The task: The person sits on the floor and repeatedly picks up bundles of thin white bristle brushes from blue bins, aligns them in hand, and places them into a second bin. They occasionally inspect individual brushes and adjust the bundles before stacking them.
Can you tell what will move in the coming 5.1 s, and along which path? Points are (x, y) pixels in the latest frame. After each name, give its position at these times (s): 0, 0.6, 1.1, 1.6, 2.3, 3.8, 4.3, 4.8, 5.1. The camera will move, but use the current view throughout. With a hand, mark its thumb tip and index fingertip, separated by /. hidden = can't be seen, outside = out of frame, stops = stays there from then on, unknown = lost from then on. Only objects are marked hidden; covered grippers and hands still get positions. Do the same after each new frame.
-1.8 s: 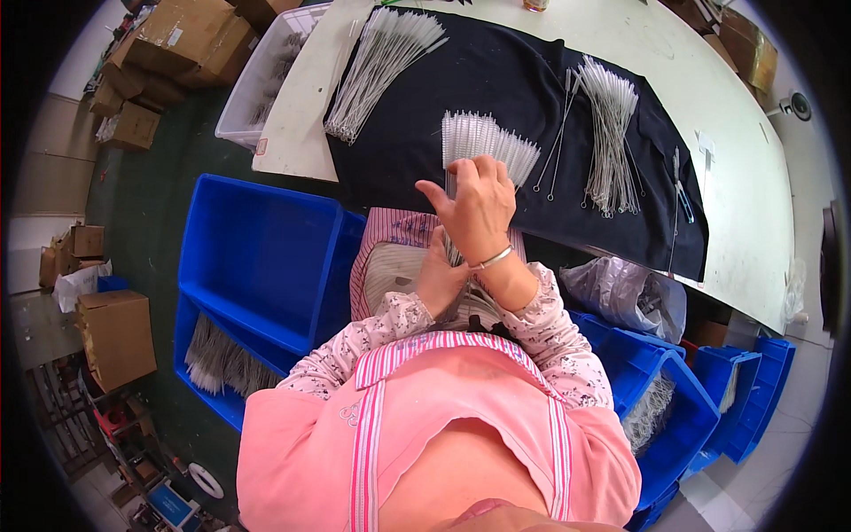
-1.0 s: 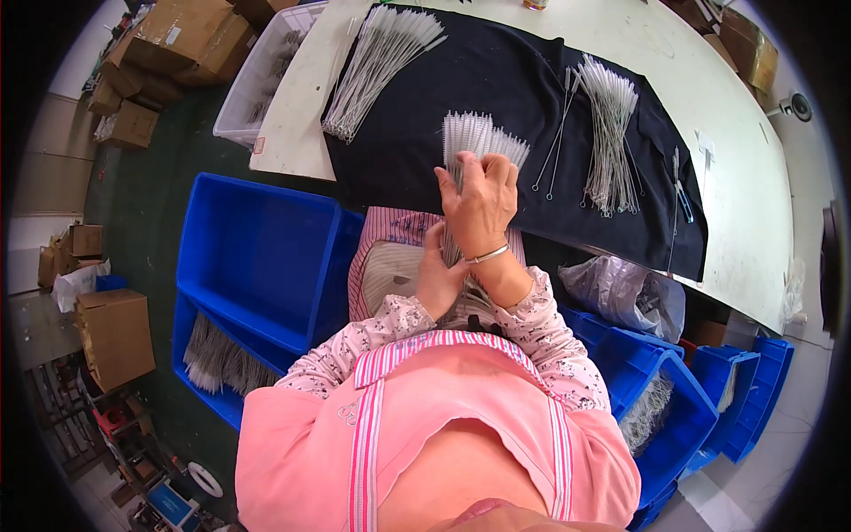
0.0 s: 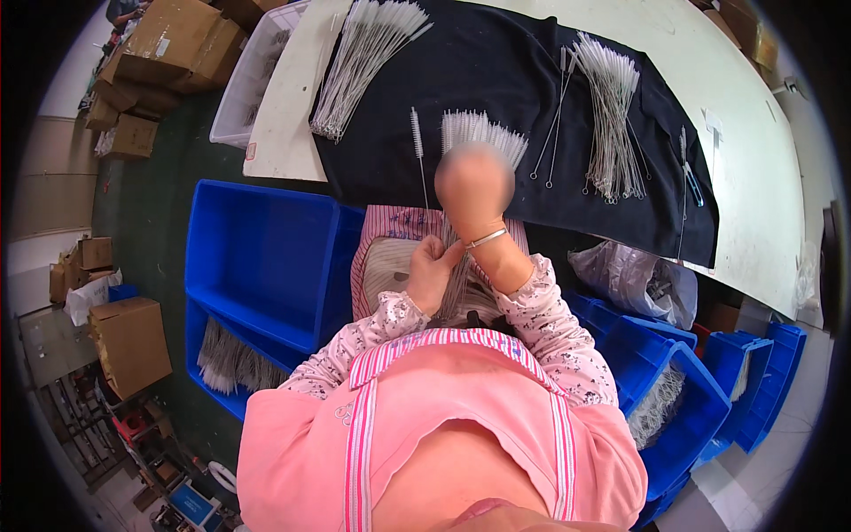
bundle of white bristle brushes: (465, 186) (460, 193) (457, 217) (465, 196) (448, 194) (439, 195) (443, 197) (446, 203) (452, 204)
left hand: (461, 243)/(438, 259) (466, 242)/(441, 250) (464, 247)/(437, 258) (459, 245)/(441, 253) (462, 259)/(463, 238) (444, 255)/(443, 234) (437, 244)/(450, 240) (426, 240)/(446, 237) (422, 238)/(444, 238)
right hand: (448, 170)/(459, 172) (455, 169)/(462, 179) (457, 154)/(462, 137) (489, 80)/(503, 86) (472, 216)/(468, 222) (449, 218)/(454, 209) (455, 218)/(457, 213) (449, 228)/(448, 216) (471, 220)/(465, 220)

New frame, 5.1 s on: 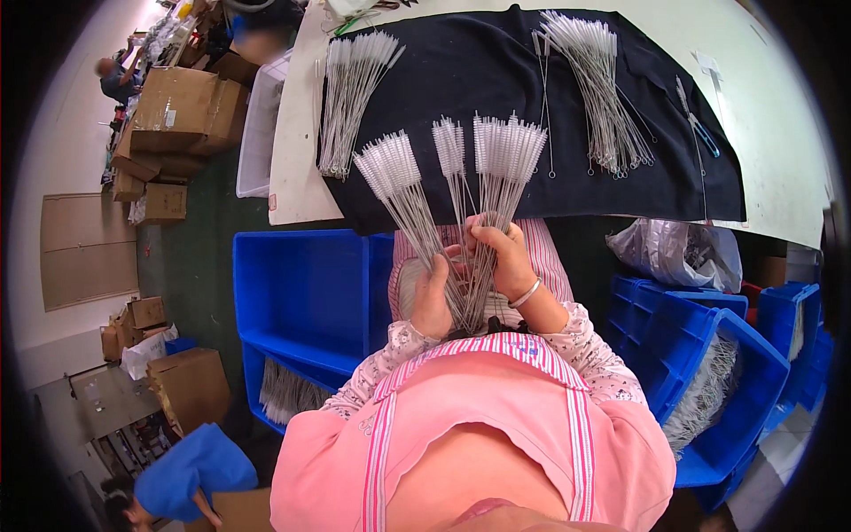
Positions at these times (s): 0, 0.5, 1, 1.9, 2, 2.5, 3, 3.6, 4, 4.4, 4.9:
single thin wire brush: hidden hidden hidden hidden hidden (452, 185) (456, 191) (472, 148) (634, 196) hidden hidden
left hand: (437, 254)/(462, 250) (464, 264)/(464, 257) (469, 266)/(472, 263) (467, 262)/(473, 255) (472, 267)/(474, 255) (483, 272)/(485, 259) (484, 269)/(483, 249) (487, 276)/(485, 256) (477, 275)/(480, 260) stops
right hand: (479, 228)/(473, 229) (487, 223)/(481, 223) (459, 226)/(458, 225) (472, 216)/(470, 217) (471, 217)/(470, 219) (488, 202)/(504, 187) (456, 211)/(470, 214) (470, 160)/(482, 177) (687, 167)/(679, 161) (697, 246)/(695, 245) (683, 254)/(679, 248)

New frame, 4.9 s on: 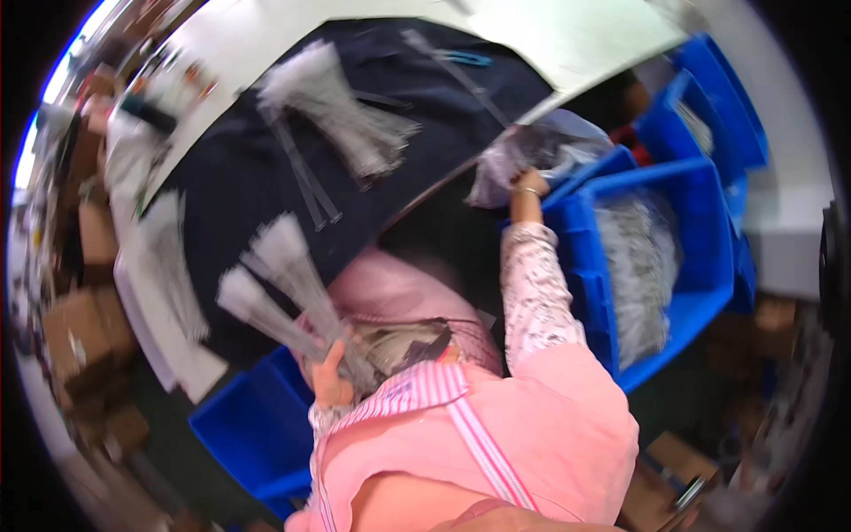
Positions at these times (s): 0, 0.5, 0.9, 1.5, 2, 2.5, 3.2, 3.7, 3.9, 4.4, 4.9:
left hand: (342, 345)/(337, 330) (346, 345)/(341, 332) (347, 337)/(328, 321) (351, 343)/(331, 327) (352, 346)/(333, 331) (348, 344)/(336, 336) (340, 344)/(334, 338) (338, 346)/(333, 343) (325, 345)/(332, 340) stops
right hand: (525, 163)/(517, 162) (338, 302)/(339, 306) (311, 301)/(320, 310) (316, 294)/(318, 301) (312, 301)/(316, 302) (314, 301)/(316, 300) (319, 299)/(317, 302) (322, 292)/(320, 305) (314, 298)/(314, 308) (313, 308)/(310, 301) (312, 309)/(314, 312)

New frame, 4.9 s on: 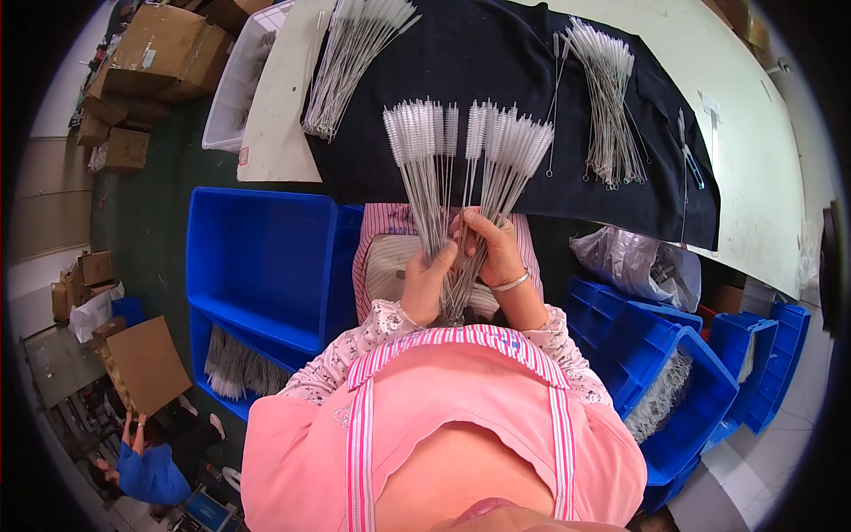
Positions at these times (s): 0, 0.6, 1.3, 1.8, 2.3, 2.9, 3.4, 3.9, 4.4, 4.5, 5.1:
left hand: (449, 244)/(459, 245) (451, 246)/(452, 234) (442, 242)/(457, 242) (432, 243)/(444, 236) (440, 245)/(449, 237) (446, 251)/(451, 244) (450, 257)/(455, 244) (453, 255)/(452, 259) (447, 247)/(451, 236) (455, 253)/(456, 235) (450, 263)/(453, 243)
right hand: (470, 213)/(465, 216) (469, 218)/(468, 212) (468, 212)/(466, 201) (466, 215)/(465, 209) (467, 212)/(465, 208) (474, 213)/(471, 210) (478, 216)/(477, 214) (474, 216)/(476, 213) (473, 214)/(469, 215) (470, 210)/(461, 215) (491, 202)/(463, 203)

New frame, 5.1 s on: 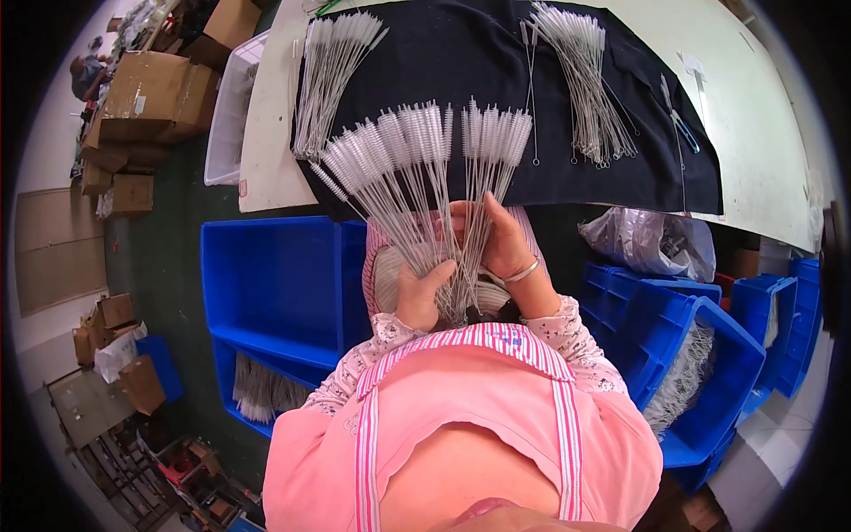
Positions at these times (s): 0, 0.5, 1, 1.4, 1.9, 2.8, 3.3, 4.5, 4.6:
bundle of white bristle brushes: (441, 206) (444, 205) (447, 209) (458, 216) (450, 215) (447, 214) (454, 187) (419, 208) (420, 209)
left hand: (450, 264)/(450, 245) (450, 265)/(450, 250) (454, 266)/(447, 250) (449, 263)/(445, 248) (453, 265)/(442, 252) (458, 267)/(448, 247) (488, 285)/(466, 236) (441, 271)/(445, 244) (439, 273)/(443, 244)
right hand: (482, 199)/(455, 205) (468, 201)/(464, 205) (487, 199)/(472, 205) (518, 200)/(481, 207) (496, 208)/(479, 206) (481, 215)/(469, 214) (452, 234)/(445, 213) (445, 195)/(435, 200) (445, 193)/(434, 198)

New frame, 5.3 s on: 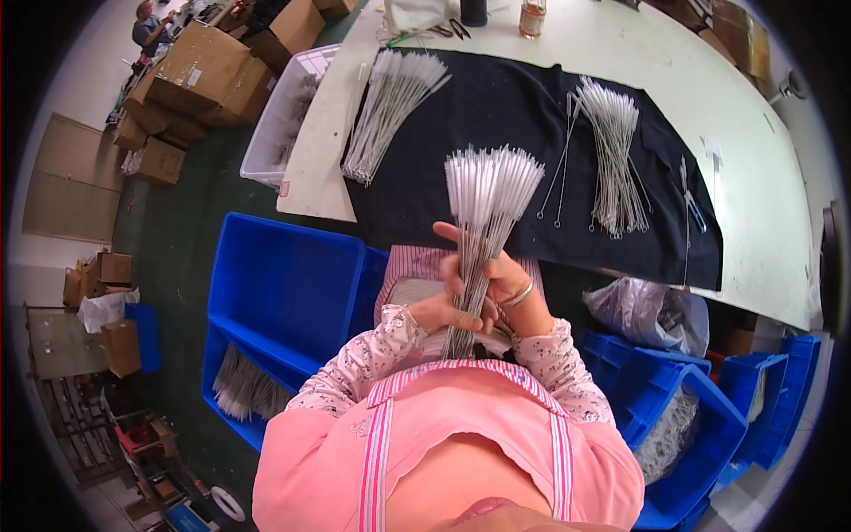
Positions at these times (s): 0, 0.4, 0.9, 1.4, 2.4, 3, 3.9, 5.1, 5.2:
bundle of white bristle brushes: (479, 242) (434, 166) (395, 104) (379, 93) (348, 102) (215, 308) (258, 407) (245, 391) (245, 391)
bundle of white bristle brushes: (387, 112) (387, 112) (387, 112) (373, 92) (342, 107) (212, 314) (258, 407) (245, 391) (245, 391)
left hand: (482, 323)/(495, 313) (450, 223)/(435, 221) (400, 144)/(355, 124) (380, 138)/(365, 132) (353, 105)/(364, 105) (231, 300)/(234, 293) (257, 392)/(279, 414) (267, 390)/(243, 381) (275, 384)/(252, 379)
right hand: (492, 263)/(439, 235) (516, 215)/(490, 215) (510, 235)/(492, 233) (419, 149)/(409, 152) (403, 69)/(400, 98) (348, 135)/(352, 124) (341, 210)/(317, 179) (341, 211)/(322, 176) (346, 209)/(326, 174)

